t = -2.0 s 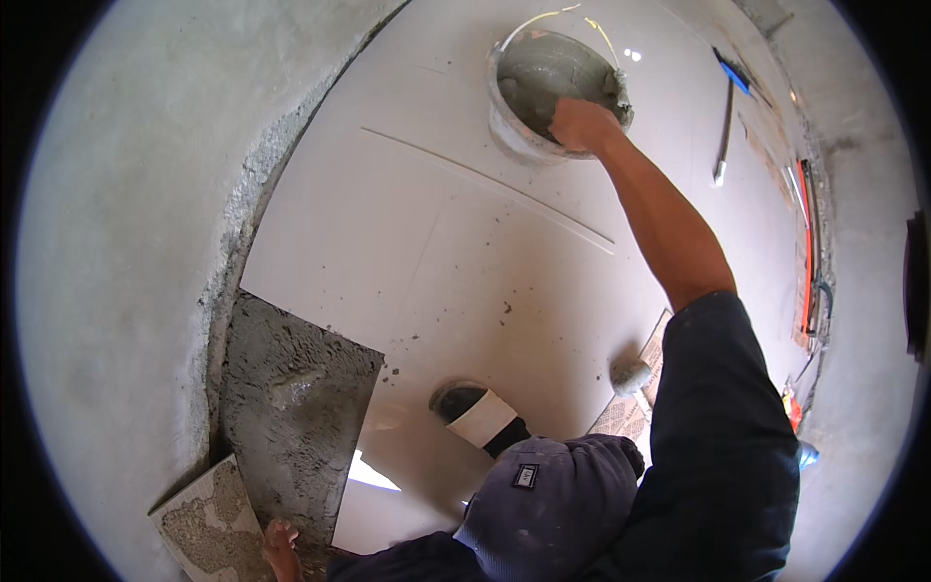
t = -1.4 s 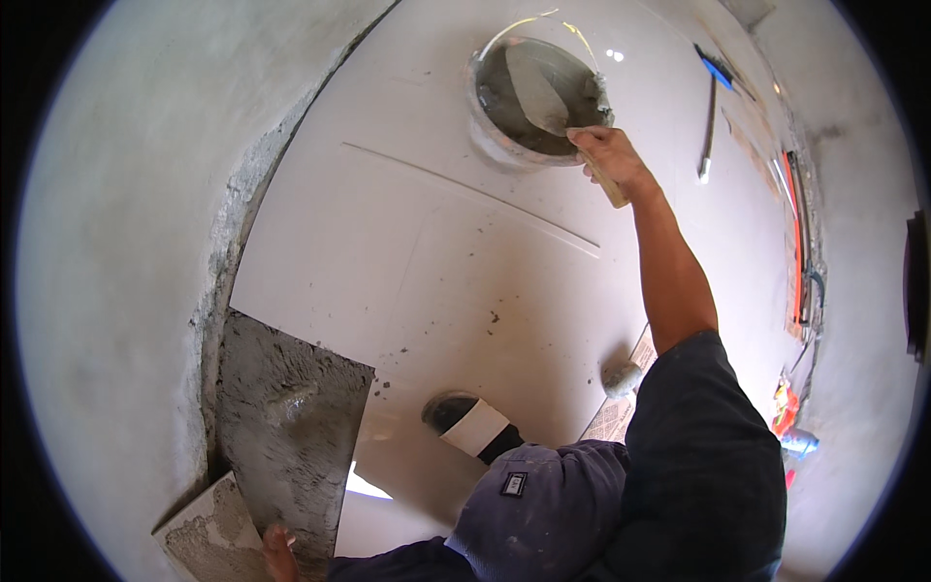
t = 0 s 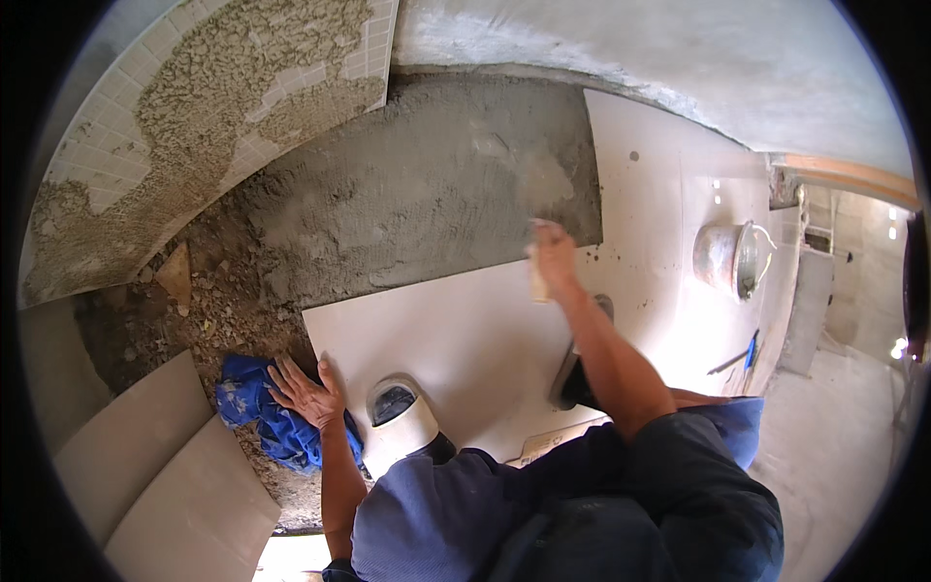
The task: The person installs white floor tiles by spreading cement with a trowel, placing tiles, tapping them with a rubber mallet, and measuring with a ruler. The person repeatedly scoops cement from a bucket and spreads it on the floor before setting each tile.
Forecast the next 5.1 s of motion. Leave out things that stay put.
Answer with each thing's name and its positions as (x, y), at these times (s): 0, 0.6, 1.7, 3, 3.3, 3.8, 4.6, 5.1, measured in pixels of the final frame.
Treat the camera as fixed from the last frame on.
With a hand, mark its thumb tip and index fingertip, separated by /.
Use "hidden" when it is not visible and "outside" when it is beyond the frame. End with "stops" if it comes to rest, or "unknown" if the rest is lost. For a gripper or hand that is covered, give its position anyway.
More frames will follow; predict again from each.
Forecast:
wooden-handled trowel: (544, 201) (568, 145) (560, 217) (427, 172) (393, 223) (373, 200) (552, 188) (366, 225)
right hand: (537, 223)/(531, 224) (577, 163)/(590, 160) (565, 247)/(566, 249) (463, 183)/(473, 177) (428, 231)/(430, 214) (401, 186)/(416, 166) (584, 180)/(582, 161) (394, 212)/(395, 184)

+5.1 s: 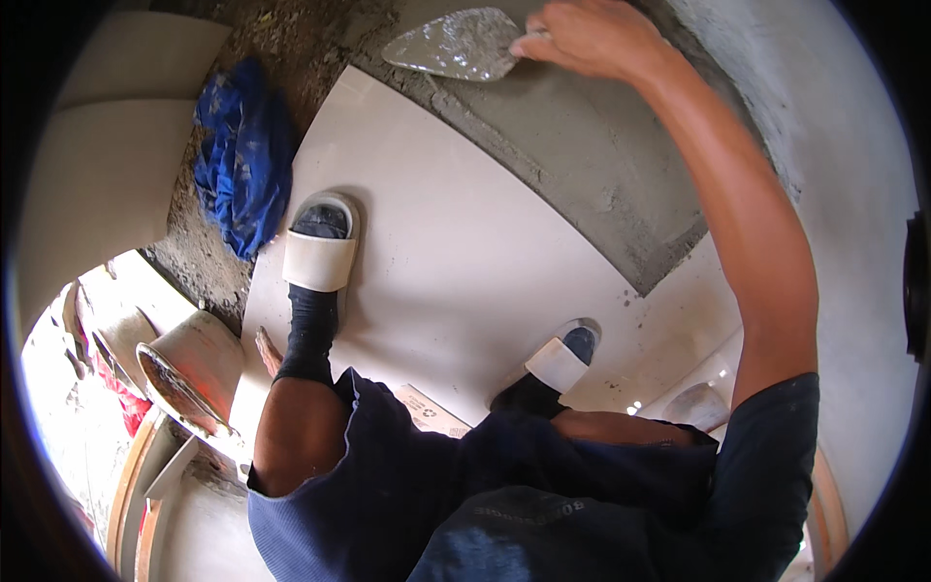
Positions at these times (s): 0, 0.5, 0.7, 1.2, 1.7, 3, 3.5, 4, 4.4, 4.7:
wooden-handled trowel: (486, 45) (628, 195) (667, 243) (661, 247) (683, 215) (550, 64) (672, 216) (639, 254) (637, 249) (569, 168)
right hand: (523, 56)/(547, 44) (662, 219)/(673, 203) (690, 270)/(701, 255) (681, 272)/(693, 266) (691, 244)/(705, 242) (545, 106)/(564, 123) (654, 235)/(642, 249) (618, 272)/(604, 278) (611, 255)/(589, 260) (539, 198)/(530, 208)

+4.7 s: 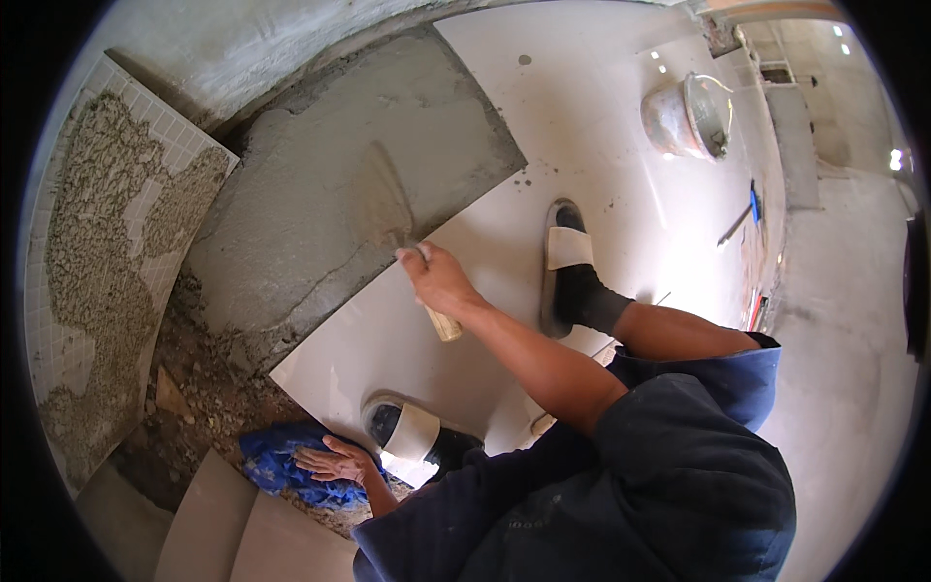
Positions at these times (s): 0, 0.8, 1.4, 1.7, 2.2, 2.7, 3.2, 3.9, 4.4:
wooden-handled trowel: (388, 215) (374, 238) (289, 304) (300, 289) (280, 241) (299, 256) (298, 296) (294, 284) (317, 197)
left hand: (325, 436)/(296, 448) (328, 433)/(301, 444) (344, 421)/(314, 433) (345, 418)/(316, 428) unknown
right hand: (407, 252)/(417, 255) (373, 269)/(394, 270) (322, 323)/(332, 291) (326, 295)/(342, 269) (297, 230)/(306, 198) (316, 241)/(326, 213) (320, 280)/(326, 256) (319, 267)/(325, 242) (341, 199)/(364, 184)

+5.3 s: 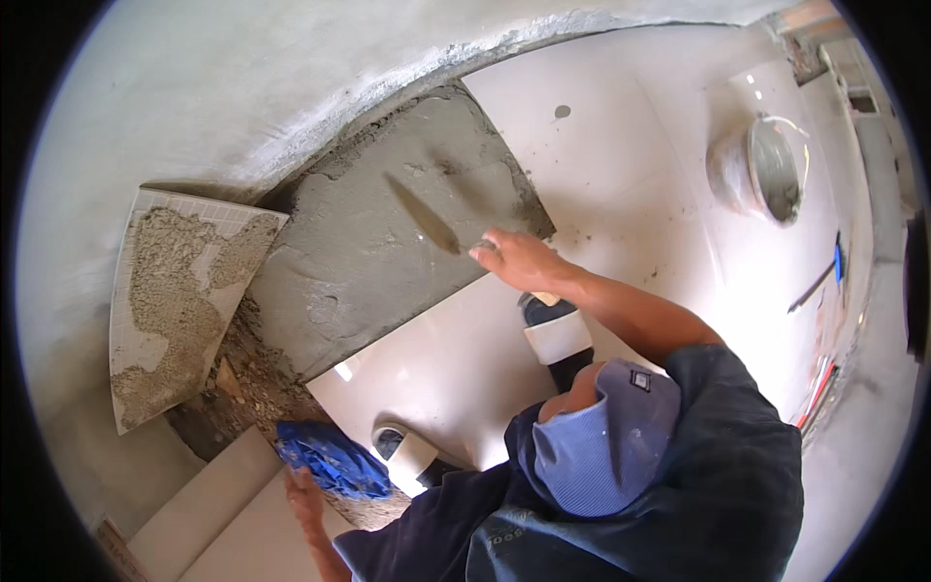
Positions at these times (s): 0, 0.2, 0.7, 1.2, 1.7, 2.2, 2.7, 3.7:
wooden-handled trowel: (441, 233) (475, 168) (484, 123) (505, 153) (538, 223) (534, 218) (478, 223) (348, 336)
left hand: (303, 472)/(288, 467) (314, 462)/(293, 454) (366, 457)/(344, 448) (363, 458)/(344, 450) (354, 453)/(334, 445) (355, 458)/(336, 448) (320, 413)/(297, 399) (353, 474)/(333, 466)
right hand: (475, 256)/(490, 243) (506, 186)/(520, 188) (513, 134)/(524, 125) (536, 172)/(545, 162) (566, 253)/(568, 242) (559, 246)/(563, 238) (524, 245)/(531, 228) (388, 353)/(390, 334)

